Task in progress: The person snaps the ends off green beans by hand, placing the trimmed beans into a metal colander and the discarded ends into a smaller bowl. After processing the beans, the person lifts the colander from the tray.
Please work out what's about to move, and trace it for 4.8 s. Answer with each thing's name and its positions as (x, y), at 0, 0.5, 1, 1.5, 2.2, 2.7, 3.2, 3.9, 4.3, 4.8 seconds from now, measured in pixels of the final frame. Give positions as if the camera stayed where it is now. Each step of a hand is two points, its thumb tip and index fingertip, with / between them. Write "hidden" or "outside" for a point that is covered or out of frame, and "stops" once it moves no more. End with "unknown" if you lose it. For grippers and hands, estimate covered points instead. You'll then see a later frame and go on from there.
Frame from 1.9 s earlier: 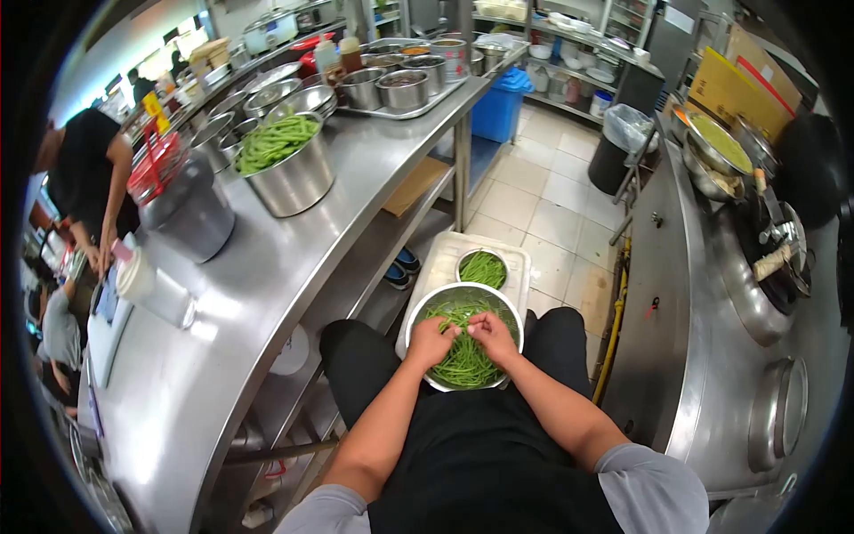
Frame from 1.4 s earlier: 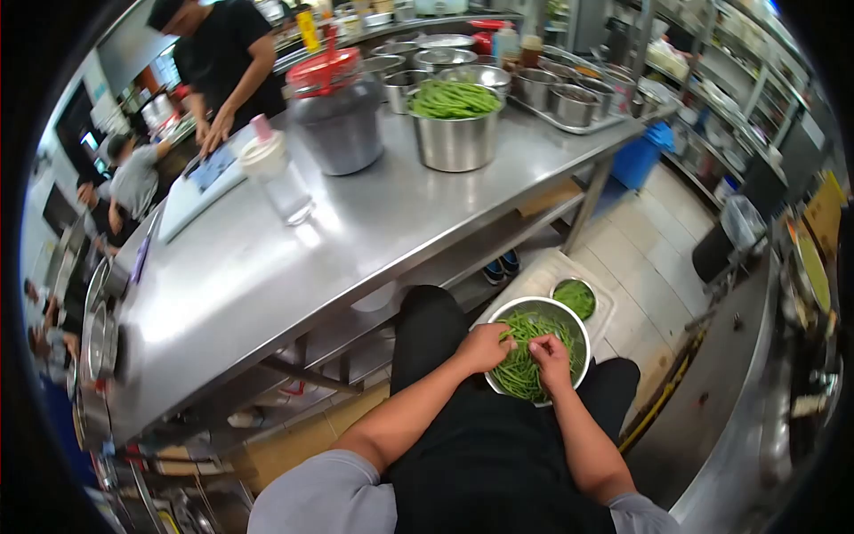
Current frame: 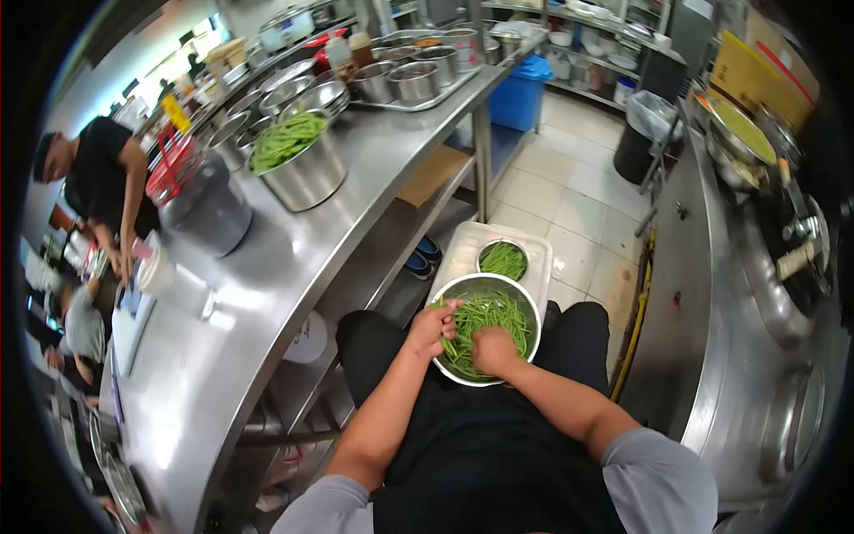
handful of green beans: (442, 312) (454, 329) (441, 313) (441, 314) (442, 312) (449, 330) (458, 333) (439, 325) (436, 327) (446, 327)
left hand: (453, 304)/(460, 304) (474, 328)/(472, 330) (454, 307)/(454, 307) (453, 310)/(455, 309) (458, 311)/(454, 311) (464, 336)/(456, 332) (475, 341)/(471, 333) (448, 328)/(447, 321) (447, 329)/(444, 317) (459, 335)/(455, 314)
right hand: (478, 352)/(477, 346) (480, 323)/(480, 325) (481, 321)/(474, 324) (470, 349)/(475, 353) (483, 349)/(480, 348) (481, 318)/(484, 321) (490, 320)/(491, 326) (475, 367)/(476, 350) (475, 342)/(476, 338) (483, 321)/(484, 323)

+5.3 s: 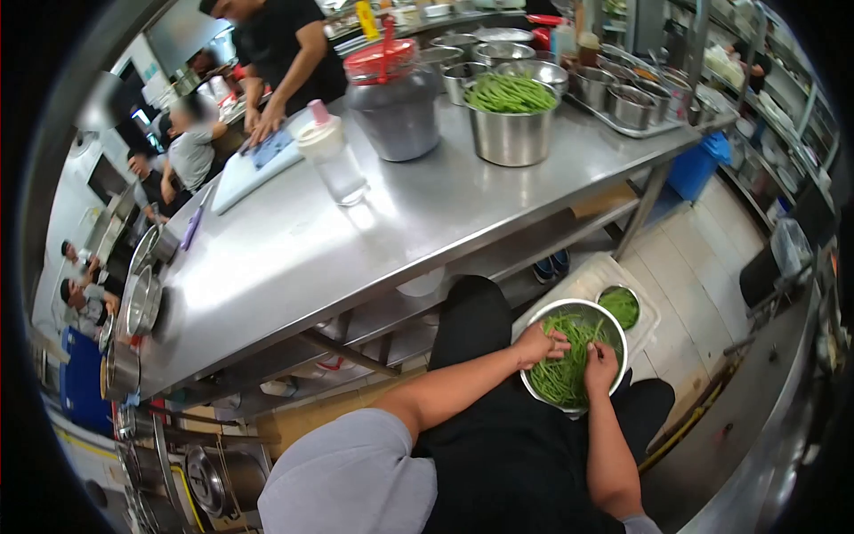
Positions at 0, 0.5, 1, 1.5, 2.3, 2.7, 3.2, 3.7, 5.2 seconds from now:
handful of green beans: (548, 334) (571, 250) (549, 318) (548, 315) (551, 320) (548, 315) (556, 318) (567, 328) (562, 347)
left hand: (556, 346)/(563, 324) (595, 252)/(583, 251) (563, 327)/(563, 321) (559, 324)/(559, 316) (557, 330)/(569, 316) (559, 324)/(567, 311) (570, 315)/(571, 328) (585, 333)/(587, 336) (565, 356)/(568, 351)
right hand: (590, 345)/(592, 344) (605, 342)/(603, 341) (611, 345)/(602, 345) (627, 313)/(624, 310) (598, 349)/(590, 352) (596, 340)/(594, 342) (615, 332)/(610, 337) (576, 352)/(581, 359) (586, 346)/(587, 346)

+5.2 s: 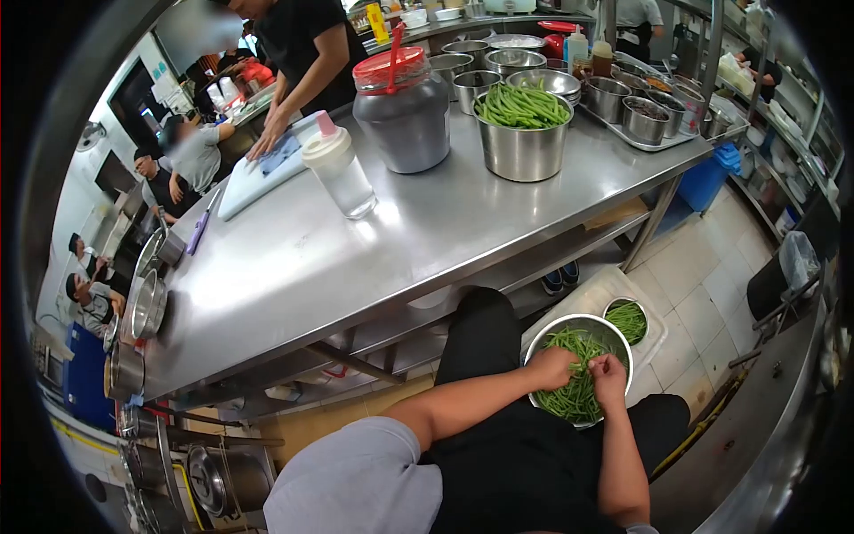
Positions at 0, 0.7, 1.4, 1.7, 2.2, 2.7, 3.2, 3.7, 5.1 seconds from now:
handful of green beans: (568, 363) (570, 364) (563, 334) (555, 340) (568, 336) (576, 351) (572, 341) stops
left hand: (571, 373)/(574, 367) (564, 367)/(576, 361) (575, 328)/(572, 337) (563, 319)/(567, 329) (583, 342)/(581, 343) (589, 362)/(587, 360) (586, 344)/(583, 342) (582, 335)/(576, 336) (578, 346)/(573, 341)
right hand: (592, 363)/(593, 363) (596, 366)/(599, 369) (572, 387)/(587, 380) (565, 395)/(569, 390) (586, 378)/(588, 381) (585, 368)/(574, 375) (589, 365)/(584, 376) (564, 391)/(569, 386) (576, 393)/(590, 386)

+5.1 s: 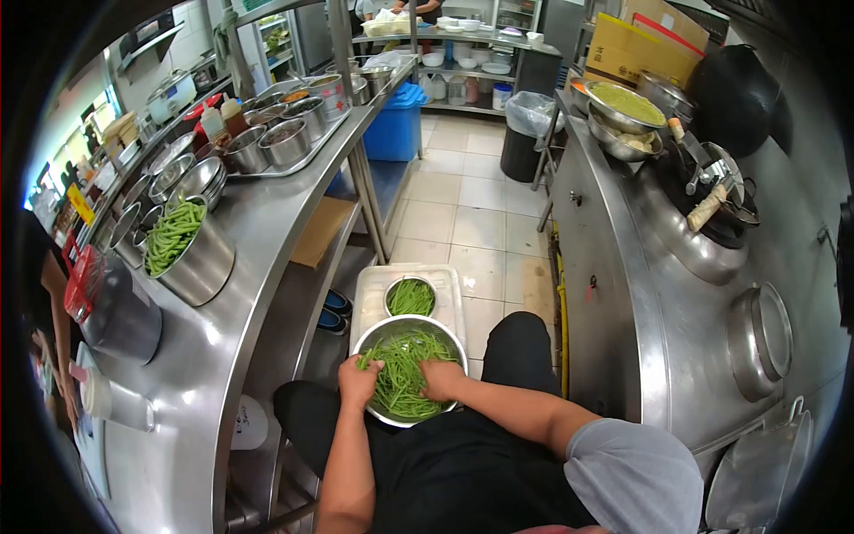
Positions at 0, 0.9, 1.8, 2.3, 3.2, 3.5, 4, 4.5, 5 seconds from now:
handful of green beans: (366, 360) (383, 366) (382, 372) (391, 375) (379, 365) (365, 365) (363, 377) (354, 373) (381, 372)
left hand: (379, 362)/(373, 362) (396, 365)/(397, 367) (396, 371)/(393, 370) (407, 377)/(399, 379) (394, 362)/(391, 363) (376, 359)/(380, 358) (366, 366)/(367, 368) (360, 359)/(365, 363) (401, 370)/(400, 371)
right hand: (423, 388)/(427, 372) (416, 361)/(418, 360) (413, 354)/(413, 353) (410, 362)/(413, 361) (402, 391)/(406, 396) (399, 377)/(404, 385) (401, 396)/(399, 394) (420, 388)/(417, 373) (413, 358)/(414, 347)

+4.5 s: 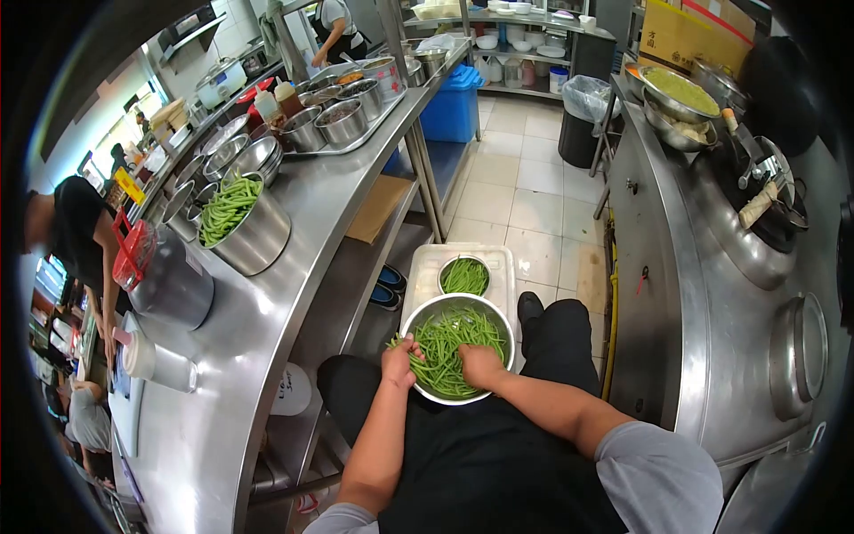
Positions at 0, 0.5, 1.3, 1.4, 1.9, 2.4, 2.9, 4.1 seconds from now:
handful of green beans: (402, 347) (429, 347) (435, 343) (434, 341) (418, 334) (411, 335) (427, 345) (446, 346)
left hand: (410, 334)/(413, 338) (448, 347)/(448, 347) (444, 343)/(444, 342) (443, 340)/(440, 339) (430, 330)/(430, 327) (421, 331)/(421, 328) (437, 343)/(433, 341) (455, 350)/(452, 345)
right hand: (465, 367)/(465, 352) (461, 336)/(464, 325) (457, 345)/(456, 346) (454, 345)/(452, 346) (449, 347)/(447, 352) (448, 352)/(447, 361) (454, 345)/(452, 336) (465, 342)/(465, 344)

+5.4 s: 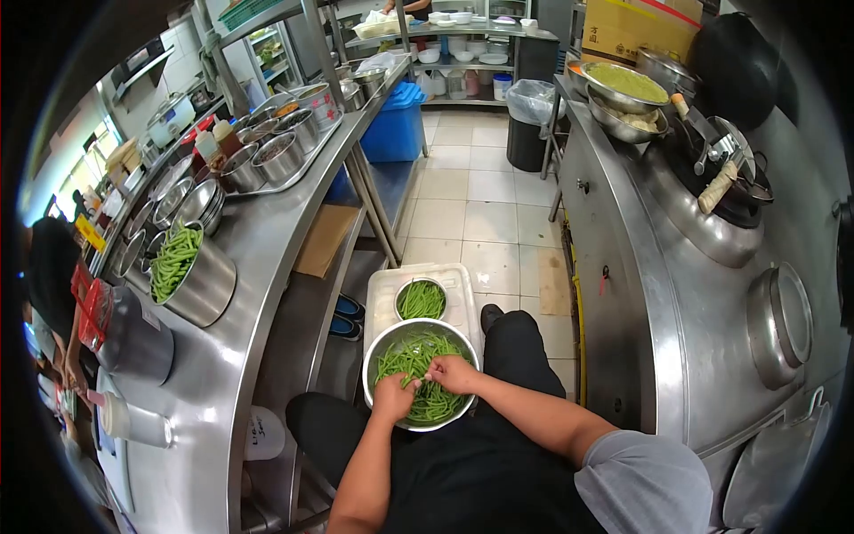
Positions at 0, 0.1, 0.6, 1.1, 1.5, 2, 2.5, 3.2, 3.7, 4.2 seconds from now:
left hand: (419, 383)/(410, 378) (420, 382)/(411, 379) (422, 382)/(418, 378) (421, 382)/(417, 377) (414, 382)/(411, 377) (416, 381)/(412, 377) (419, 387)/(418, 381) (402, 369)/(400, 365) (411, 369)/(408, 368) (415, 369)/(417, 364)
right hand: (427, 375)/(432, 375) (426, 372)/(433, 374) (425, 369)/(428, 374) (424, 371)/(426, 376) (423, 374)/(426, 378) (429, 374)/(427, 374) (433, 380)/(437, 376) (416, 394)/(419, 389) (414, 376)/(413, 378) (422, 370)/(425, 372)

